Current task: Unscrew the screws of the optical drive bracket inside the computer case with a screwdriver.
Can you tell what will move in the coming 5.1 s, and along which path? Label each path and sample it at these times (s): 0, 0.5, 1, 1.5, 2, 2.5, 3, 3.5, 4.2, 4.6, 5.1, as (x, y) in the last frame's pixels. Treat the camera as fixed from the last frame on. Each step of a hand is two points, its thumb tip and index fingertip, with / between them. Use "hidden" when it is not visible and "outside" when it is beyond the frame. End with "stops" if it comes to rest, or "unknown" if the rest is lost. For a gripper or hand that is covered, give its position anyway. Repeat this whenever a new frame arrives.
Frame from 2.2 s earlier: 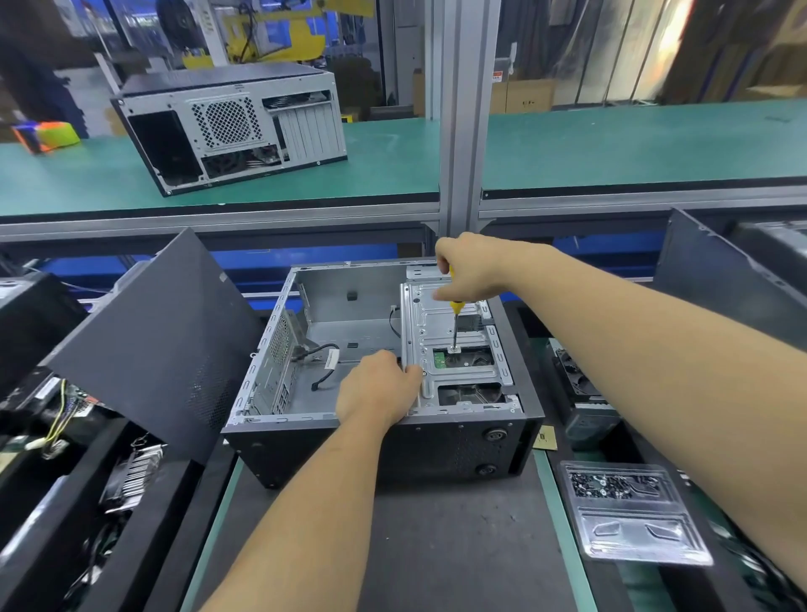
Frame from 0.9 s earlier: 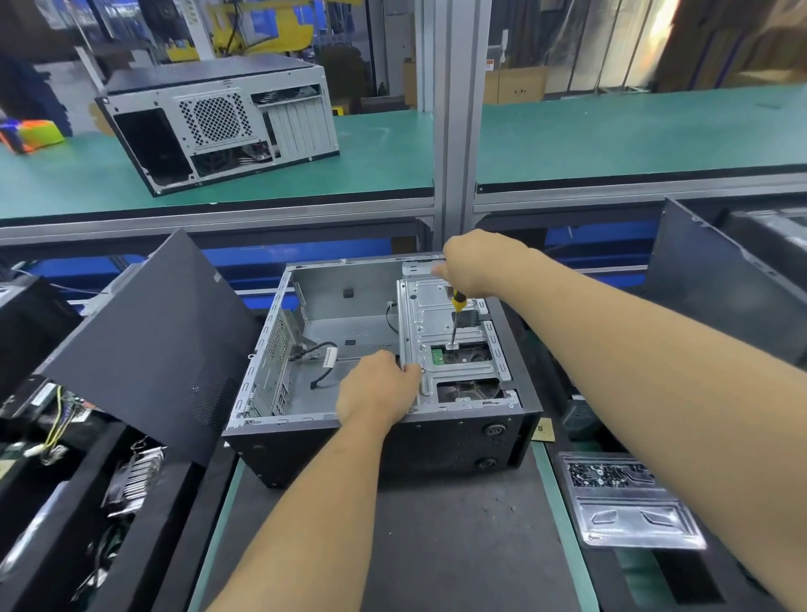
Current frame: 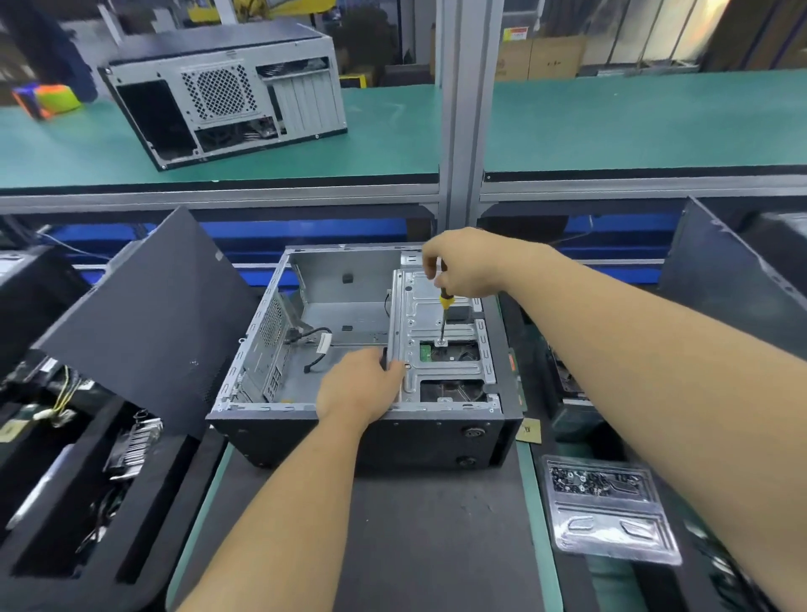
left hand: (390, 360)/(381, 381) (391, 359)/(382, 379) (391, 358)/(383, 377) (390, 359)/(383, 378) (391, 358)/(383, 377) (390, 355)/(382, 376) (386, 353)/(383, 374) (390, 353)/(386, 372) (389, 353)/(384, 374) (414, 347)/(404, 339) (440, 346)/(430, 333)
right hand: (443, 277)/(432, 280) (440, 269)/(448, 279) (432, 262)/(451, 275) (429, 272)/(456, 281) (422, 270)/(449, 277) (431, 265)/(456, 277) (443, 269)/(453, 275) (436, 268)/(458, 275) (450, 286)/(434, 278) (448, 272)/(432, 262) (442, 265)/(444, 238)

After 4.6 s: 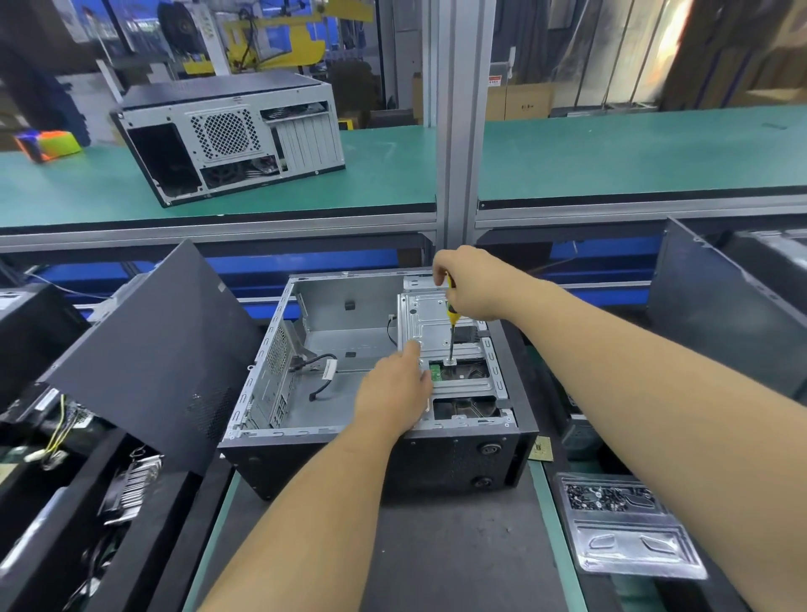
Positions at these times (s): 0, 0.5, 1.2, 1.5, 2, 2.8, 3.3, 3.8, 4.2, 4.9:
yellow and black screwdriver: (453, 313) (457, 305) (458, 305) (456, 314) (454, 303) (439, 329) (441, 356) (439, 354) (433, 378) (426, 383)
left hand: (424, 367)/(413, 360) (448, 366)/(437, 354) (448, 367)/(438, 353) (451, 372)/(442, 356) (449, 358)/(430, 341) (355, 377)/(378, 370) (387, 368)/(390, 383) (396, 364)/(392, 388) (401, 368)/(393, 390) (400, 389)/(395, 390)
right hand: (456, 291)/(440, 283) (450, 284)/(451, 259) (451, 283)/(456, 258) (448, 292)/(452, 269) (447, 279)/(453, 257) (435, 299)/(441, 288) (434, 323)/(440, 317) (435, 322)/(439, 315) (431, 357)/(441, 359) (400, 355)/(399, 351)

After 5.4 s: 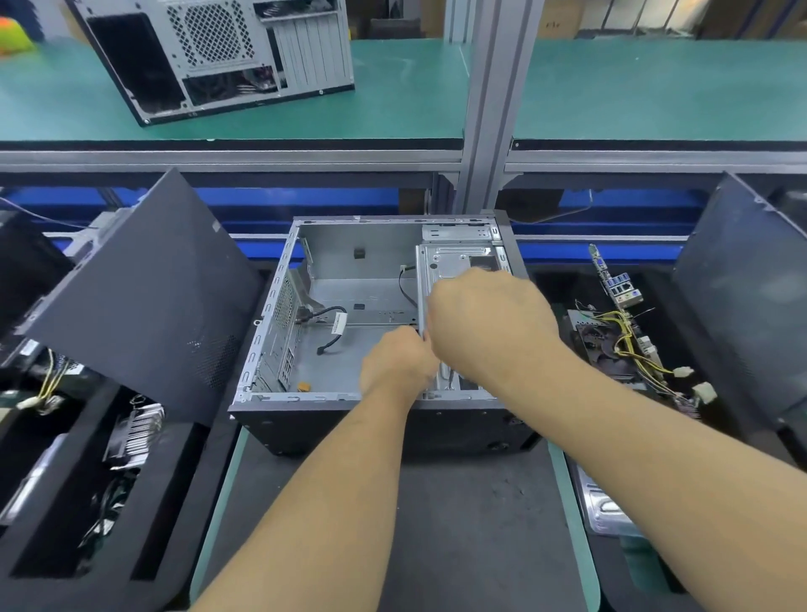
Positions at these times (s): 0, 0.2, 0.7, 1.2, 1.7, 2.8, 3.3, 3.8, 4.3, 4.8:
yellow and black screwdriver: (457, 358) (455, 360) (454, 360) (481, 338) hidden hidden hidden (459, 353) (473, 337) (461, 330)
left hand: (423, 347)/(419, 355) (420, 349)/(420, 357) (416, 347)/(419, 364) (410, 332)/(411, 350) (416, 345)/(422, 353) unknown
right hand: (462, 317)/(456, 321) (459, 316)/(458, 325) (445, 307)/(464, 323) (482, 285)/(496, 287) (437, 308)/(455, 310) unknown

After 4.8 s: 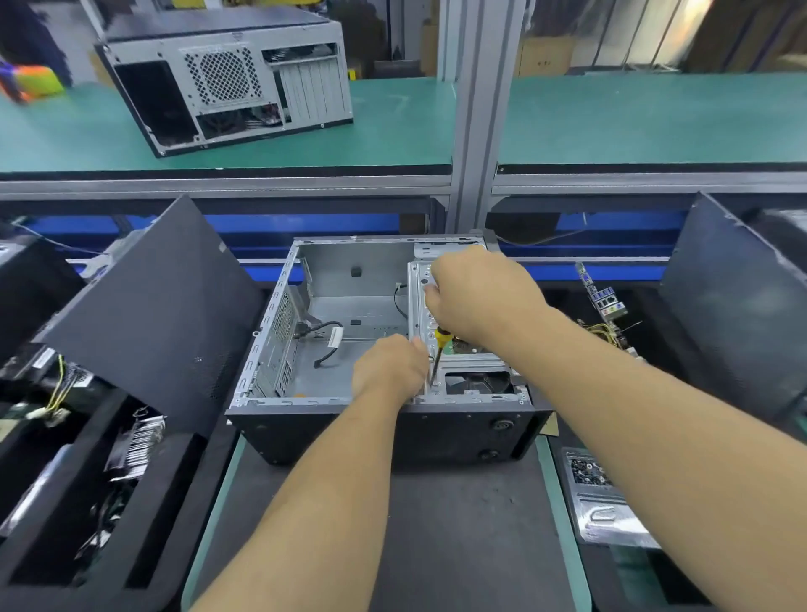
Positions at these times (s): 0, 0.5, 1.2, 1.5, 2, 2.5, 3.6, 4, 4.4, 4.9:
yellow and black screwdriver: (443, 334) (446, 345) (448, 332) (445, 335) (448, 332) (438, 334) (429, 343) (440, 342) (435, 345) (444, 345)
left hand: (410, 336)/(402, 364) (405, 339)/(400, 367) (412, 338)/(408, 374) (411, 338)/(407, 372) (411, 338)/(406, 370) (409, 342)/(407, 369) (401, 358)/(407, 373) (406, 350)/(407, 368) (405, 350)/(407, 366) (413, 354)/(399, 378)
right hand: (434, 280)/(455, 294) (450, 293)/(461, 304) (457, 286)/(466, 295) (447, 288)/(454, 296) (450, 284)/(457, 295) (420, 295)/(443, 300) (434, 330)/(418, 332) (424, 316)/(440, 321) (430, 324)/(422, 328) (431, 297)/(447, 304)

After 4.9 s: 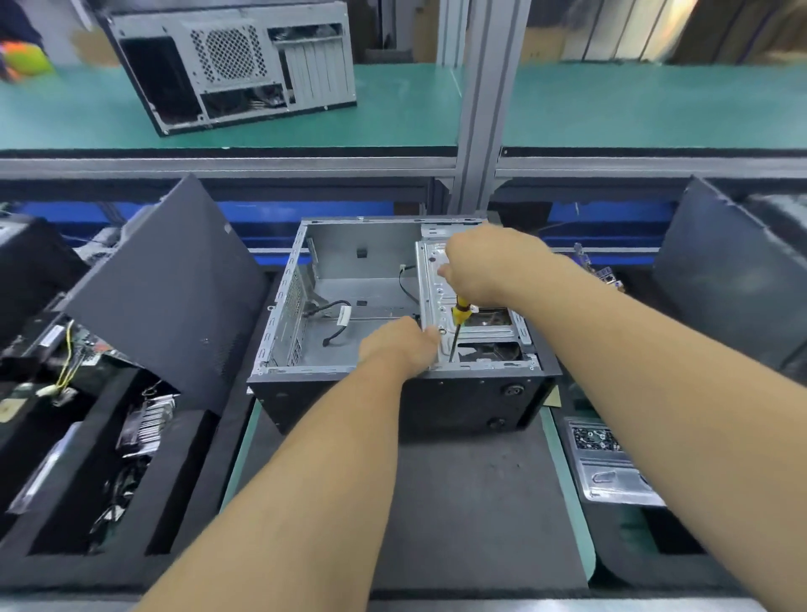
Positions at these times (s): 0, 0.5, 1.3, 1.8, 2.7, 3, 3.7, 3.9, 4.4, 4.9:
right hand: (449, 267)/(465, 273) (428, 278)/(448, 283) (452, 273)/(467, 284) (433, 268)/(464, 281) (455, 284)/(436, 286) (441, 265)/(471, 279) (452, 274)/(467, 286) (467, 290)/(438, 287) (463, 283)/(454, 284) (459, 274)/(471, 285)

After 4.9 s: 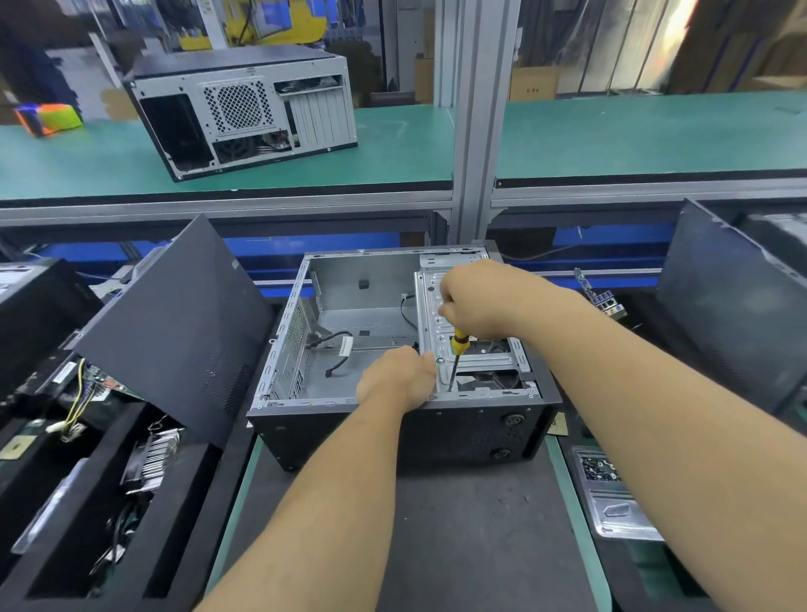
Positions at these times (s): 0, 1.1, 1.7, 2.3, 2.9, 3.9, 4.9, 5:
right hand: (451, 304)/(463, 315) (446, 301)/(468, 311) (441, 299)/(467, 308) (434, 312)/(452, 309) (445, 328)/(428, 318) (450, 317)/(427, 321) (441, 304)/(459, 316) (459, 292)/(471, 302)

